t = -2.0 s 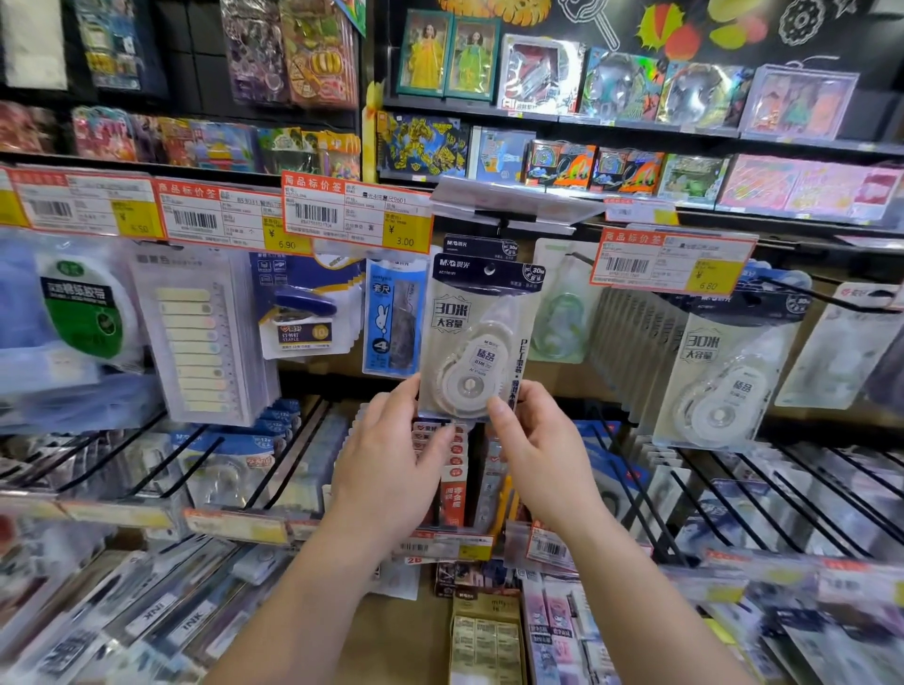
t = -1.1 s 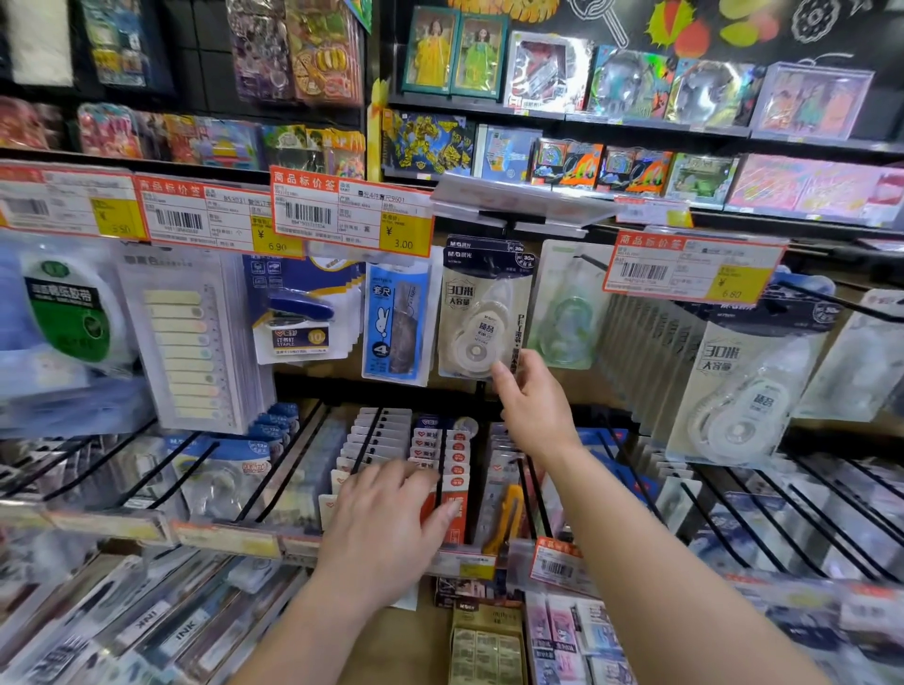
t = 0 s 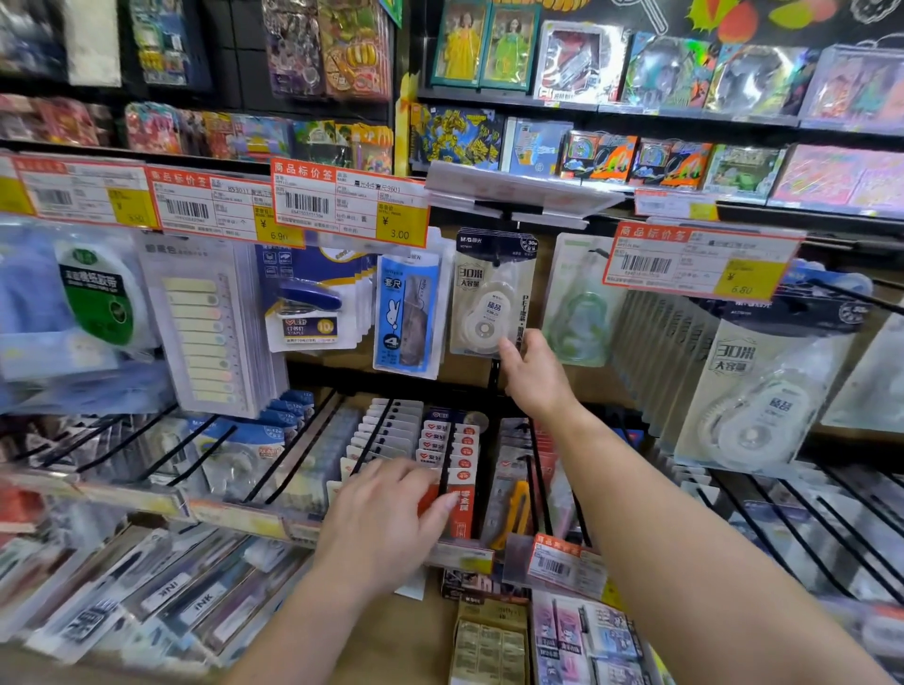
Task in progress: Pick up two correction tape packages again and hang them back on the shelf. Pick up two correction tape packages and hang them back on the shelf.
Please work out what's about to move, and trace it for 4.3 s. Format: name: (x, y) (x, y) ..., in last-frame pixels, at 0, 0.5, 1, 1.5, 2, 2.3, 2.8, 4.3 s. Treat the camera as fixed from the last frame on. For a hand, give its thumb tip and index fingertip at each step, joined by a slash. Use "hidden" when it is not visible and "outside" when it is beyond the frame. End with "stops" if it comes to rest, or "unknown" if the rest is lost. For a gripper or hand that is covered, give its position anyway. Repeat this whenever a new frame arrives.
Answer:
white correction tape pack with navy header: hidden hidden hidden hidden outside outside outside (407, 679)
left hand: (453, 490)/(439, 467) (451, 486)/(432, 463) (527, 548)/(480, 491) outside outside outside outside outside
right hand: (501, 335)/(506, 340) (507, 371)/(521, 364) (547, 507)/(551, 456) outside outside outside outside outside

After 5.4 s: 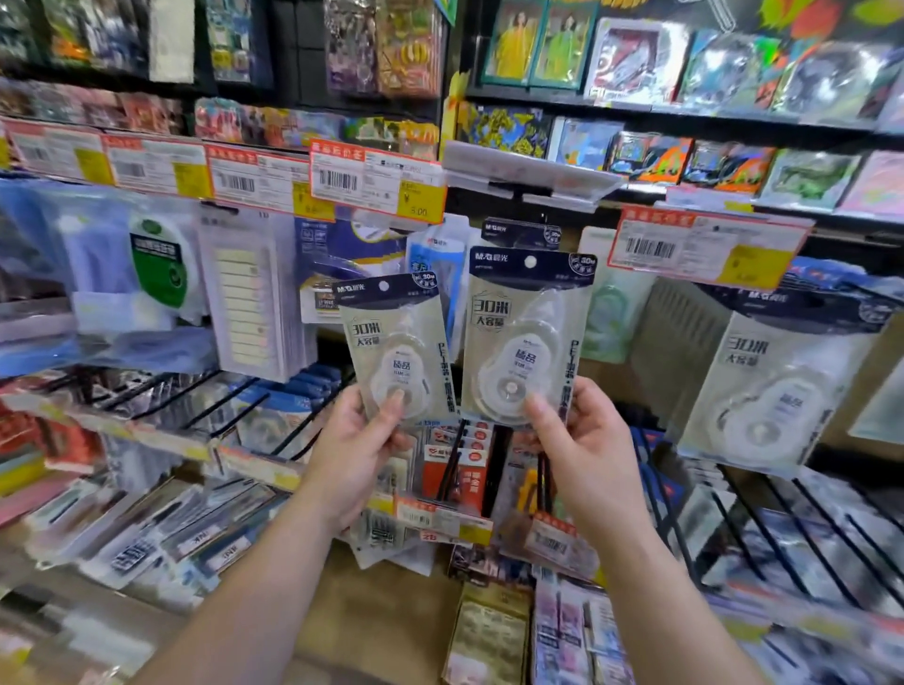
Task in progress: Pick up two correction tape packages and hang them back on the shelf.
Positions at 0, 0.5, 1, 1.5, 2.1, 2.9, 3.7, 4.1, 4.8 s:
white correction tape pack with navy header: (524, 336) (506, 311) (494, 313) (497, 325) (506, 313) (513, 287) (495, 283) (495, 283) hidden
white correction tape pack with navy header: (397, 350) (410, 360) (412, 361) (412, 362) (397, 355) (403, 359) (408, 358) (427, 363) (498, 328)
left hand: (403, 401)/(404, 389) (410, 406)/(415, 399) (410, 405)/(419, 396) (410, 403)/(417, 398) (399, 397)/(409, 392) (402, 402)/(411, 397) (406, 404)/(415, 397) (397, 396)/(421, 395) (465, 452)/(467, 446)
right hand: (528, 395)/(527, 383) (510, 369)/(509, 357) (500, 367)/(497, 356) (513, 375)/(507, 363) (520, 355)/(517, 364) (519, 317)/(533, 327) (446, 397)/(452, 399) (435, 407)/(443, 397) (502, 374)/(499, 370)

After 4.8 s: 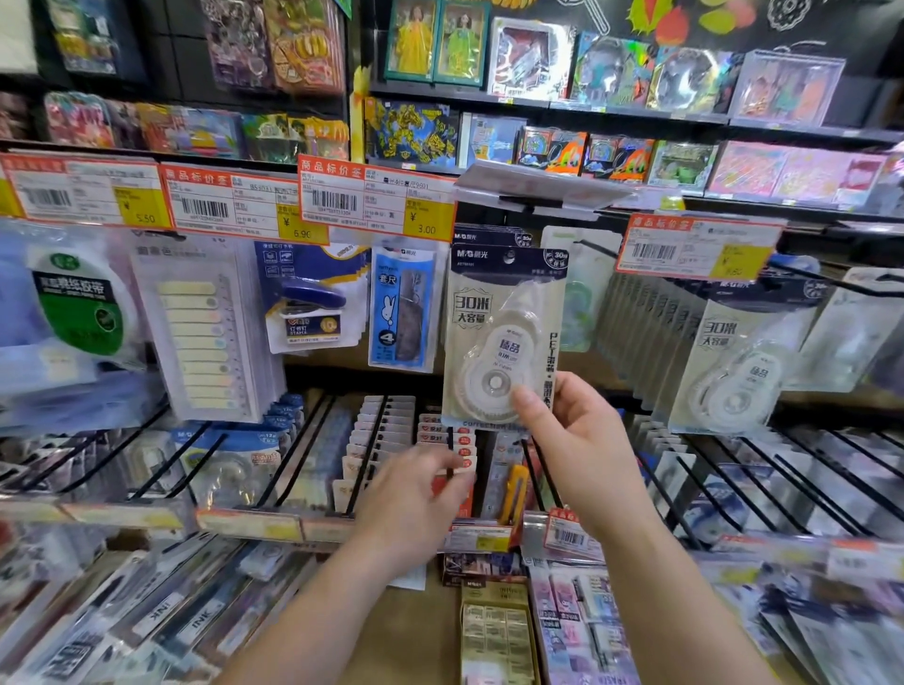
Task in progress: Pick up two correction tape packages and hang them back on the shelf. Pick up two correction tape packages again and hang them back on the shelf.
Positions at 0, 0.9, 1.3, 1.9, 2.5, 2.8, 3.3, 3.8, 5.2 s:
white correction tape pack with navy header: (503, 339) (494, 322) (489, 307) (489, 298) (487, 296) (487, 284) stops
left hand: (472, 464)/(467, 456) (496, 495)/(474, 479) (496, 494)/(475, 479) (498, 494)/(481, 475) (504, 491)/(479, 469) (494, 494)/(471, 464) (575, 581)/(518, 530) outside/(856, 645) (875, 679)/(862, 681)
right hand: (514, 384)/(508, 380) (504, 361)/(500, 359) (496, 344)/(491, 344) (496, 331)/(493, 333) (497, 329)/(500, 352) (504, 346)/(514, 348) (585, 508)/(578, 460) outside outside

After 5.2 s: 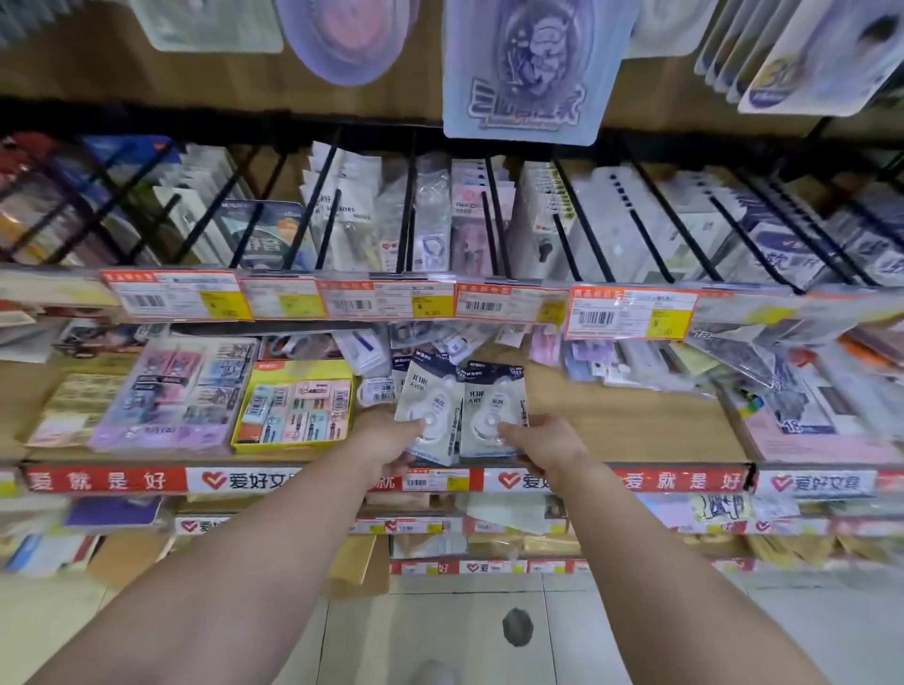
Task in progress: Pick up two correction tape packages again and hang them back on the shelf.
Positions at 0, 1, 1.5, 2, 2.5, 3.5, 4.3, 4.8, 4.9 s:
white correction tape pack with navy header: (493, 410) outside outside outside outside outside outside outside outside
white correction tape pack with navy header: (429, 410) outside outside outside outside outside outside outside outside
left hand: (425, 422)/(413, 424) outside outside outside outside outside outside outside outside
right hand: (496, 425)/(508, 434) outside outside outside outside outside outside outside outside

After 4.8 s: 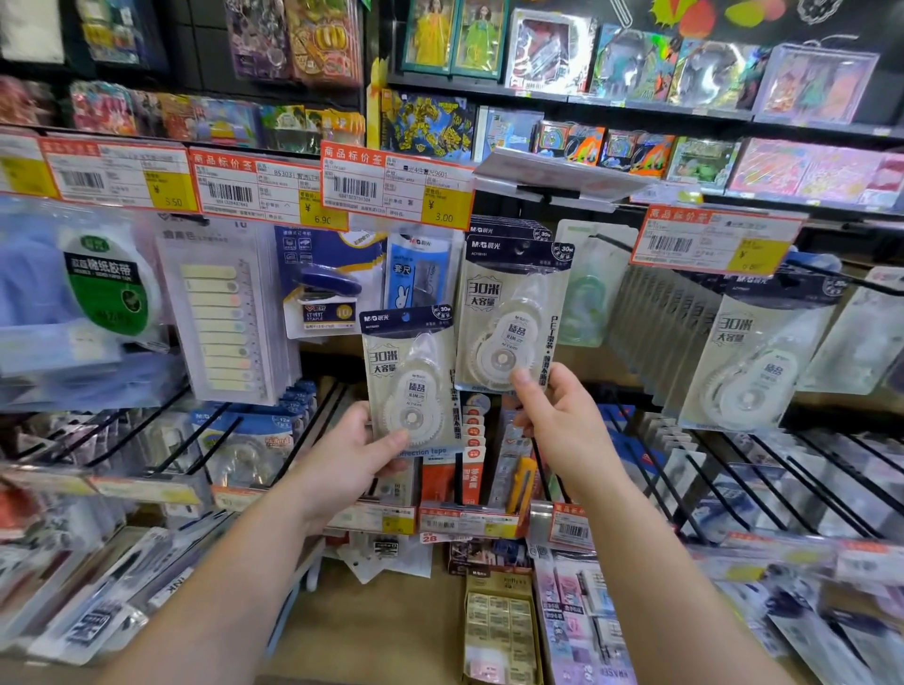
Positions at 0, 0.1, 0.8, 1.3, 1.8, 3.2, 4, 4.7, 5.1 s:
white correction tape pack with navy header: (511, 315) (509, 311) (505, 296) (502, 292) (502, 292) hidden hidden hidden hidden
white correction tape pack with navy header: (411, 380) (410, 380) (404, 376) (407, 378) (412, 381) (494, 332) (513, 325) (511, 316) (506, 305)
left hand: (406, 430)/(403, 413) (406, 430)/(401, 413) (405, 428)/(399, 410) (406, 429)/(399, 412) (409, 428)/(403, 406) (468, 513)/(449, 482) stops
right hand: (519, 363)/(512, 366) (519, 359)/(512, 364) (511, 337)/(507, 346) (530, 334)/(539, 352) (424, 413)/(435, 399) (501, 377)/(503, 358) (524, 368)/(521, 351) (522, 351)/(518, 354) (515, 337)/(511, 343)

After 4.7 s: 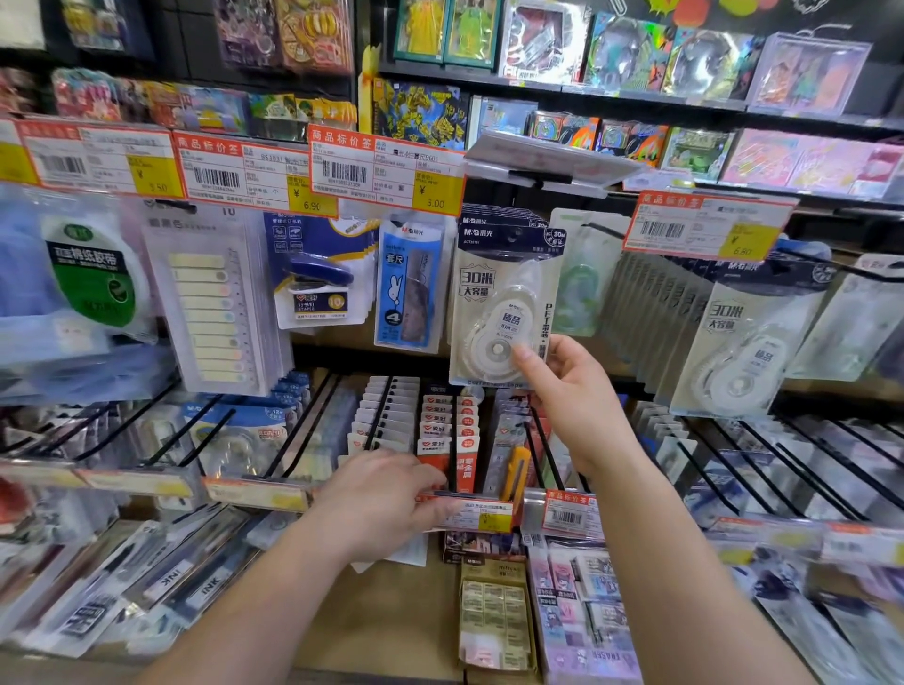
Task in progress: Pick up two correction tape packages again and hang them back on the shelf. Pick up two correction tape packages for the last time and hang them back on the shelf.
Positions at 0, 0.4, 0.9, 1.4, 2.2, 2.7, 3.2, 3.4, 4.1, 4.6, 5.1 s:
white correction tape pack with navy header: (504, 305) (499, 294) (497, 288) stops
white correction tape pack with navy header: hidden hidden hidden hidden (884, 650) (884, 650) (884, 650) (884, 650) outside outside outside
white correction tape pack with navy header: hidden hidden hidden hidden (810, 638) (810, 638) (810, 638) (810, 638) (837, 650) (763, 680) outside
left hand: (458, 498)/(443, 472) (463, 501)/(443, 472) (464, 499)/(444, 472) (466, 499)/(446, 460) (593, 598)/(542, 534) outside/(755, 649) (874, 648)/(807, 625) (853, 654)/(789, 642) (863, 667)/(823, 661) outside outside
right hand: (515, 339)/(512, 343) (508, 326)/(505, 332) (503, 318)/(503, 329) (506, 319)/(506, 333) (652, 552)/(651, 513) outside outside outside outside outside outside

